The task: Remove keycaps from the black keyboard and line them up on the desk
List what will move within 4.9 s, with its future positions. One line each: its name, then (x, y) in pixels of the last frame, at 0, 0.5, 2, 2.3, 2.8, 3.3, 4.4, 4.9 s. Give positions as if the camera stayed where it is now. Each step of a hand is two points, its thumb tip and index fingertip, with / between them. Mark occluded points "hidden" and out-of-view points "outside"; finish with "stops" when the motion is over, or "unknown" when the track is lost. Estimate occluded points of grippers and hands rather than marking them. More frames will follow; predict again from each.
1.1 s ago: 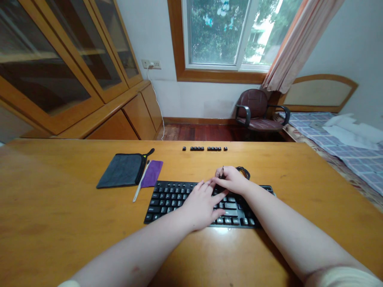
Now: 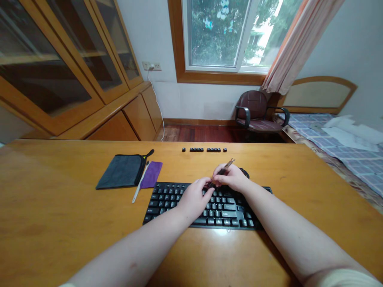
keycap puller: (223, 171) (222, 174) (221, 176) (223, 175) (223, 177) (222, 178) (220, 172) (220, 175)
black keycap: (212, 184) (206, 185) (206, 182) (207, 182) (206, 182) hidden (205, 178) (208, 179)
left hand: (212, 189)/(214, 182) (210, 187)/(212, 180) (208, 185)/(212, 179) (208, 184)/(212, 178) (207, 184)/(212, 179) (206, 183)/(213, 178) (204, 180)/(207, 175) (207, 183)/(207, 174)

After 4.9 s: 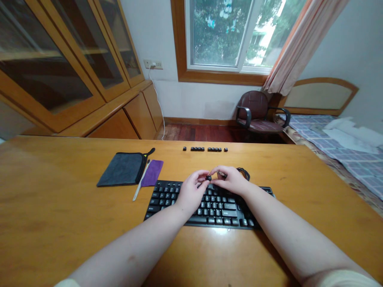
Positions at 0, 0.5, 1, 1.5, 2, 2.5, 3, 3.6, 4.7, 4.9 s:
keycap puller: (221, 175) (238, 130) (236, 143) (235, 144) stops
black keycap: (209, 178) (226, 136) (230, 149) stops
right hand: (212, 182)/(210, 176) (226, 141)/(228, 137) (232, 151)/(234, 149) (230, 152)/(231, 150) (230, 151)/(231, 149) (227, 152)/(228, 148) (227, 152)/(226, 149) (227, 152)/(226, 149) (230, 152)/(230, 148) (230, 153)/(230, 149)

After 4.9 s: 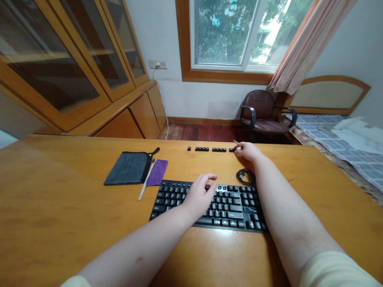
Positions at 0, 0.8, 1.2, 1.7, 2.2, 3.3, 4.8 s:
keycap puller: (238, 144) (257, 125) (239, 168) (235, 173) (230, 175) (232, 187) (238, 183)
left hand: (213, 185)/(216, 179) (218, 190)/(223, 188) (233, 217)/(234, 194) (229, 212)/(226, 201) (231, 217)/(232, 196) (231, 217)/(232, 198) (220, 192)/(223, 186)
right hand: (235, 153)/(235, 149) (250, 127)/(243, 130) (231, 168)/(232, 175) (226, 181)/(227, 183) (222, 180)/(224, 182) (223, 190)/(228, 194) (223, 189)/(224, 189)

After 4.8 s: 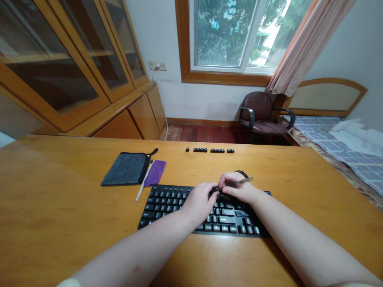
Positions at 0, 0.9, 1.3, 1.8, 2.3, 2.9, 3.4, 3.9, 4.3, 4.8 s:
keycap puller: (235, 184) (237, 182) (237, 182) (238, 183) (239, 183) (229, 185) (238, 173) (249, 152) (245, 152) (244, 152)
black keycap: (216, 189) (214, 187) (214, 187) (215, 189) (216, 186) (218, 186) (224, 175) (241, 151) (238, 150) (237, 150)
left hand: (218, 193)/(221, 187) (219, 192)/(219, 185) (218, 190)/(220, 186) (220, 194)/(219, 189) (217, 189)/(217, 185) (216, 188)/(214, 179) (214, 186)/(212, 176) (215, 188)/(218, 184) stops
right hand: (220, 190)/(222, 190) (223, 186)/(224, 189) (223, 186)/(224, 190) (224, 190)/(226, 193) (227, 185)/(228, 195) (219, 194)/(215, 186) (225, 179)/(225, 174) (242, 151)/(242, 150) (238, 152)/(237, 150) (240, 152)/(238, 151)

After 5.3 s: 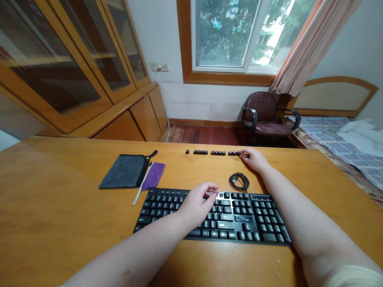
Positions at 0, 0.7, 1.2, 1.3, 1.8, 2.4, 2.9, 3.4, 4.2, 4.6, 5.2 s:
keycap puller: (246, 155) (246, 155) (246, 156) (246, 156) (250, 155) (244, 185) (237, 181) (235, 184) (233, 186) (233, 187) (247, 182)
left hand: (215, 195)/(218, 191) (215, 195)/(219, 191) (215, 195)/(219, 191) (215, 195)/(218, 191) (215, 196)/(219, 192) (231, 233)/(236, 209) unknown
right hand: (241, 156)/(238, 154) (241, 157)/(238, 154) (241, 156)/(238, 154) (241, 156)/(238, 154) (244, 153)/(243, 153) (232, 184)/(238, 193) (228, 180)/(235, 190) (224, 184)/(232, 193) (223, 187)/(229, 193) (224, 186)/(229, 192) (236, 178)/(239, 190)

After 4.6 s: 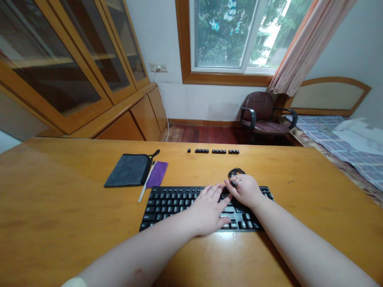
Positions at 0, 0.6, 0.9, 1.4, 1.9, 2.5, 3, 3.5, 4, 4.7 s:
keycap puller: (234, 183) (247, 178) (239, 180) (237, 181) stops
black keycap: hidden (231, 183) (226, 188) (217, 188) (218, 188) (218, 189) (217, 188) (215, 193) (214, 195) (217, 188)
right hand: (226, 182)/(231, 188) (237, 174)/(240, 185) (229, 180)/(234, 189) (225, 185)/(224, 184) (225, 188)/(221, 186) (225, 191)/(220, 187) (226, 188)/(222, 186) (228, 192)/(223, 190) stops

